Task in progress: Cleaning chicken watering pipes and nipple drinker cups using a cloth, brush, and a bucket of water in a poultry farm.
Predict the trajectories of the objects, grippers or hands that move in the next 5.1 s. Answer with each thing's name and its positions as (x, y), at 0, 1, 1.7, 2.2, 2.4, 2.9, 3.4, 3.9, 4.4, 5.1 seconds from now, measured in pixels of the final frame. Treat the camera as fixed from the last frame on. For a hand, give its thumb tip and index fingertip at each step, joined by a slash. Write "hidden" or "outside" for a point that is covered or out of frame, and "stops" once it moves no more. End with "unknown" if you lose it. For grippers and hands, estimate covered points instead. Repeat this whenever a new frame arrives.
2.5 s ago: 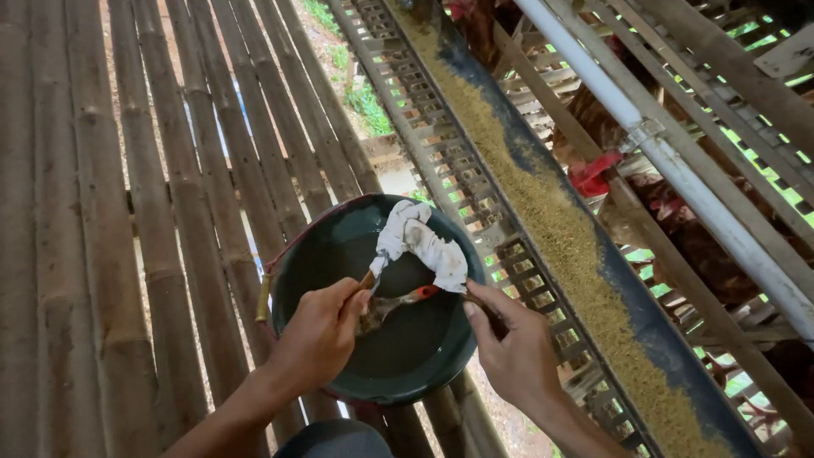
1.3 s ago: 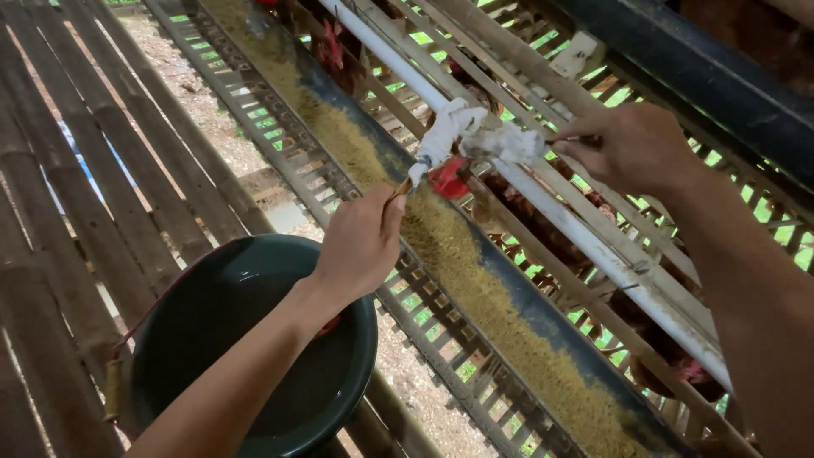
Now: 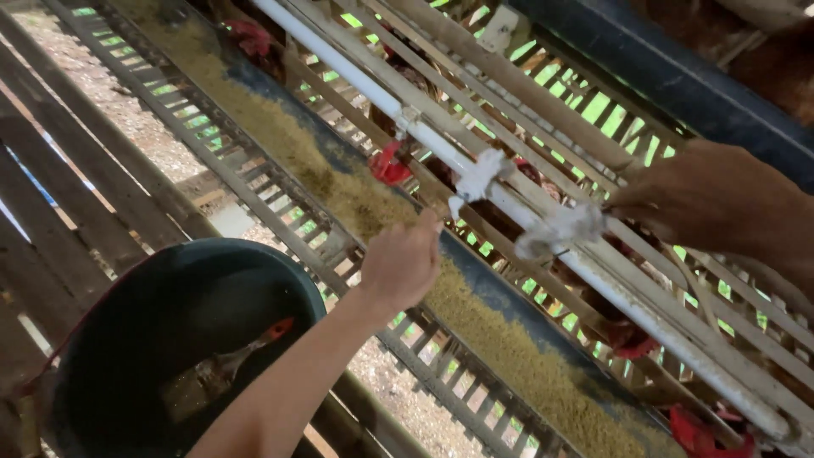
white cloth-wrapped tool with light wooden handle: (471, 188) (449, 180) (530, 231) (490, 190) (541, 230) (409, 130) (397, 122) (392, 116) (397, 128) (458, 166)
white cloth-wrapped tool with dark handle: (572, 225) (521, 197) (633, 198) (623, 196) (635, 166) (499, 143) (497, 161) (475, 163) (477, 161) (538, 214)
left hand: (423, 239)/(435, 235) (420, 226)/(421, 226) (495, 276)/(489, 279) (452, 245)/(464, 220) (485, 280)/(489, 275) (387, 197)/(380, 191) (379, 186)/(373, 184) (371, 185)/(365, 182) (380, 188)/(378, 197) (426, 215)/(430, 230)
right hand: (622, 209)/(611, 215) (568, 180)/(574, 179) (676, 259)/(686, 254) (662, 251)/(658, 251) (676, 220)/(682, 219) (533, 170)/(540, 187) (548, 212)/(544, 212) (498, 224)/(507, 207) (521, 218)/(514, 200) (555, 268)/(568, 228)

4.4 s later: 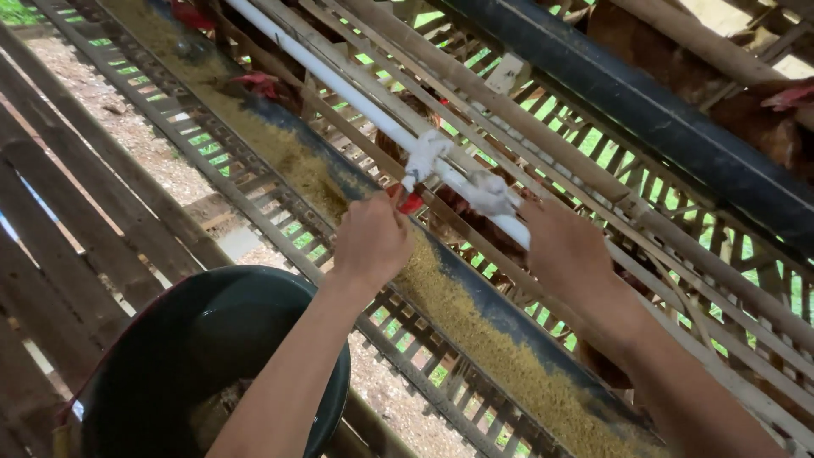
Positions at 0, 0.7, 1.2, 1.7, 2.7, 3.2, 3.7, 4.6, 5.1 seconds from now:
white cloth-wrapped tool with light wooden handle: (420, 164) (479, 201) (459, 181) (542, 248) (531, 250) (532, 267) (523, 261) (473, 229) (419, 184)
white cloth-wrapped tool with dark handle: (492, 195) (550, 244) (547, 217) (578, 266) (569, 183) (449, 154) (447, 154) (490, 144) (488, 166)
left hand: (404, 218)/(400, 226) (451, 245)/(452, 258) (431, 242)/(433, 241) (516, 304)/(510, 310) (486, 308)/(488, 301) (477, 311)/(474, 317) (461, 309)/(464, 314) (433, 282)/(433, 288) (406, 271)/(406, 260)
right hand: (533, 247)/(526, 230) (568, 294)/(577, 256) (602, 283)/(572, 242) (647, 333)/(615, 287) (613, 215)/(613, 205) (490, 133)/(485, 136) (484, 130)/(480, 135) (531, 140)/(530, 137) (527, 169)/(524, 170)

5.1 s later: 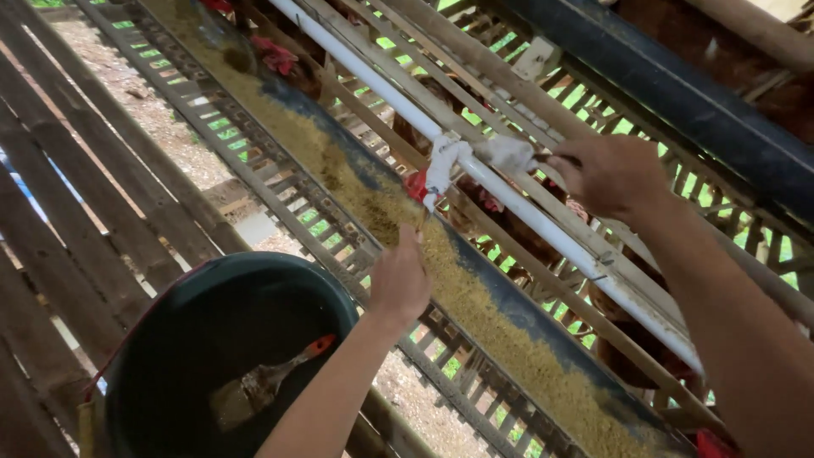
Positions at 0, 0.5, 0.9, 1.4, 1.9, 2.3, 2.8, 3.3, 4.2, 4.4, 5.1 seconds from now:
white cloth-wrapped tool with light wooden handle: (439, 173) (534, 258) (500, 258) (468, 238) (417, 182) (454, 182) (491, 196) (464, 176) (463, 129) (455, 128) (468, 111)
white cloth-wrapped tool with dark handle: (511, 155) (514, 153) (510, 180) (613, 257) (534, 167) (521, 173) (610, 247) (622, 258) (527, 181) (571, 193) (513, 152)
left hand: (422, 262)/(422, 251) (473, 304)/(475, 306) (443, 284)/(440, 298) (411, 266)/(401, 285) (385, 237)/(380, 264) (426, 233)/(420, 258) (465, 252)/(450, 271) (435, 235)/(428, 266) (442, 178)/(435, 215) (443, 178)/(430, 208) (458, 151)/(457, 187)
right hand: (553, 159)/(550, 161) (569, 147)/(562, 144) (551, 158)/(545, 169) (658, 240)/(658, 242) (594, 174)/(584, 180) (558, 192)/(559, 199) (653, 285)/(654, 300) (663, 298)/(654, 299) (569, 216)/(560, 224) (608, 227)/(602, 238) (549, 187)/(532, 184)

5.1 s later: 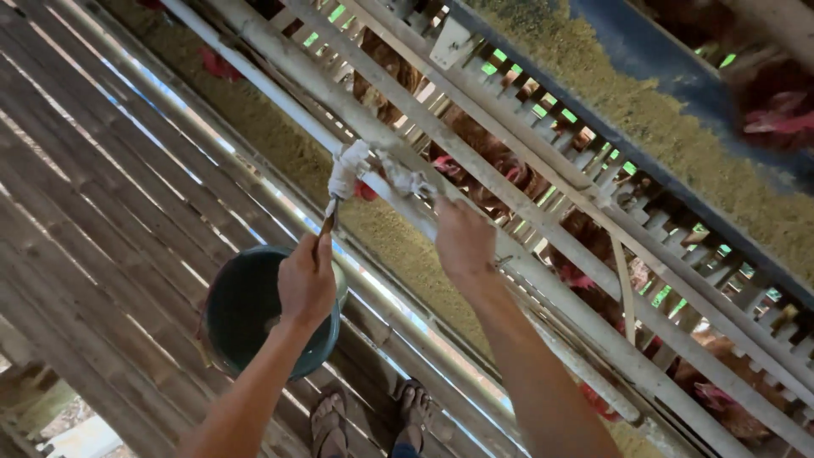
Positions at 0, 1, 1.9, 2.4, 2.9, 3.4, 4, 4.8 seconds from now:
white cloth-wrapped tool with light wooden handle: (342, 181) (435, 231) (468, 275) (427, 262) (376, 282) (244, 314) (249, 311) (218, 316)
white cloth-wrapped tool with dark handle: (411, 182) (482, 254) (539, 312) (489, 295) (451, 309) (271, 305) (274, 300) (234, 316)
left hand: (324, 237)/(331, 259) (407, 282)/(412, 301) (443, 327)/(449, 342) (404, 317)/(408, 337) (352, 341)/(367, 349) (234, 347)/(249, 358) (239, 315)/(248, 330) (224, 349)/(231, 359)
right hand: (440, 218)/(432, 209) (530, 296)/(518, 284) (560, 378)/(561, 355) (500, 357)/(500, 329) (466, 377)/(471, 357) (295, 330)/(289, 311) (284, 321)/(288, 301) (251, 349)/(250, 330)

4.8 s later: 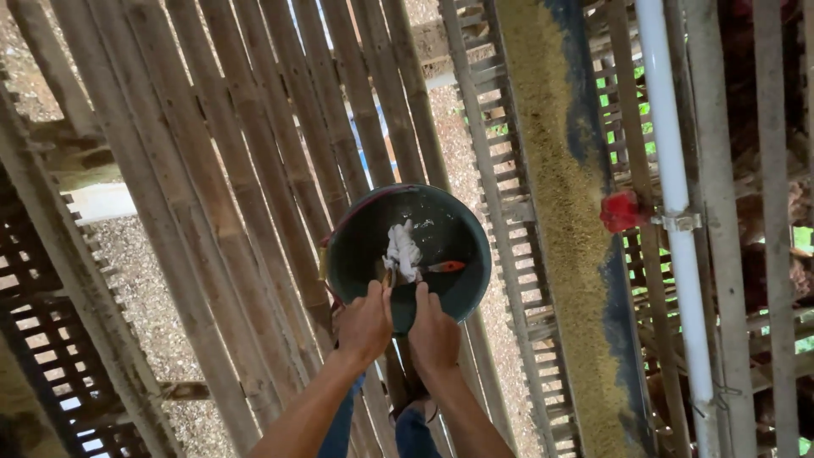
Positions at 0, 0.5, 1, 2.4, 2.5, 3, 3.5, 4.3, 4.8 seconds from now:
white cloth-wrapped tool with dark handle: (410, 258) (428, 253) (429, 255) (425, 267) (424, 264) (419, 265) (407, 264) (450, 247) (418, 254)
left hand: (391, 292)/(390, 304) (386, 295)/(377, 311) (392, 303)/(385, 313) (368, 301)/(373, 287) (365, 307)/(371, 280) (366, 312)/(368, 281) (374, 308)/(370, 293) (360, 303)/(363, 286) (346, 312)/(355, 283)
right hand: (416, 305)/(421, 285) (434, 288)/(433, 278) (442, 302)/(442, 277) (440, 307)/(443, 286) (437, 303)/(437, 284) (432, 303)/(433, 283) (423, 318)/(424, 285) (468, 282)/(465, 269) (444, 305)/(437, 270)

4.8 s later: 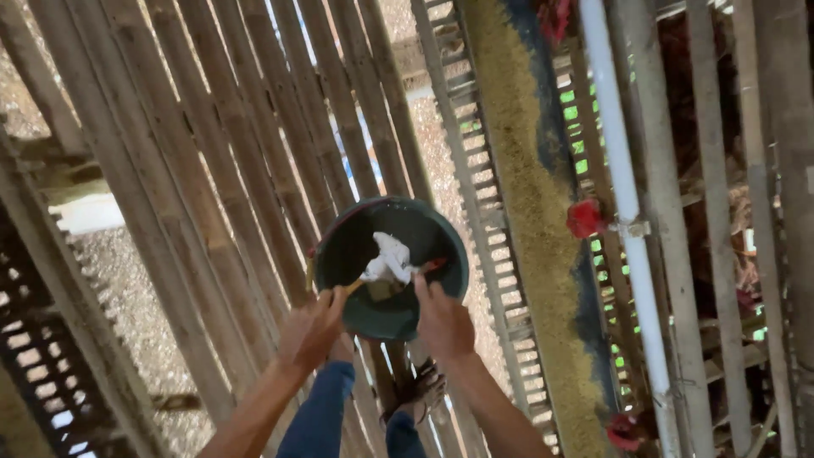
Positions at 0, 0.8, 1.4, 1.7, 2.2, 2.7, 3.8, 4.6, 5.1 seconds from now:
white cloth-wrapped tool with light wooden handle: (375, 268) (461, 160) outside outside outside (624, 122) (642, 188) (439, 309) (416, 330)
white cloth-wrapped tool with dark handle: (399, 262) (620, 111) (642, 99) (630, 1) (640, 7) (659, 159) (671, 225) (477, 330) (436, 321)
left hand: (334, 318)/(342, 291) (423, 202)/(426, 224) (534, 50)/(519, 77) (563, 35)/(540, 55) (563, 19)/(552, 46) (562, 170)/(561, 169) (591, 235)/(577, 243) (419, 361)/(418, 361) (405, 378)/(403, 385)
right hand: (424, 309)/(418, 277) (609, 166)/(610, 153) (619, 174)/(640, 136) (612, 83)/(624, 40) (637, 88)/(642, 32) (638, 227)/(652, 193) (601, 290)/(658, 249) (493, 373)/(484, 351) (445, 346)/(443, 336)

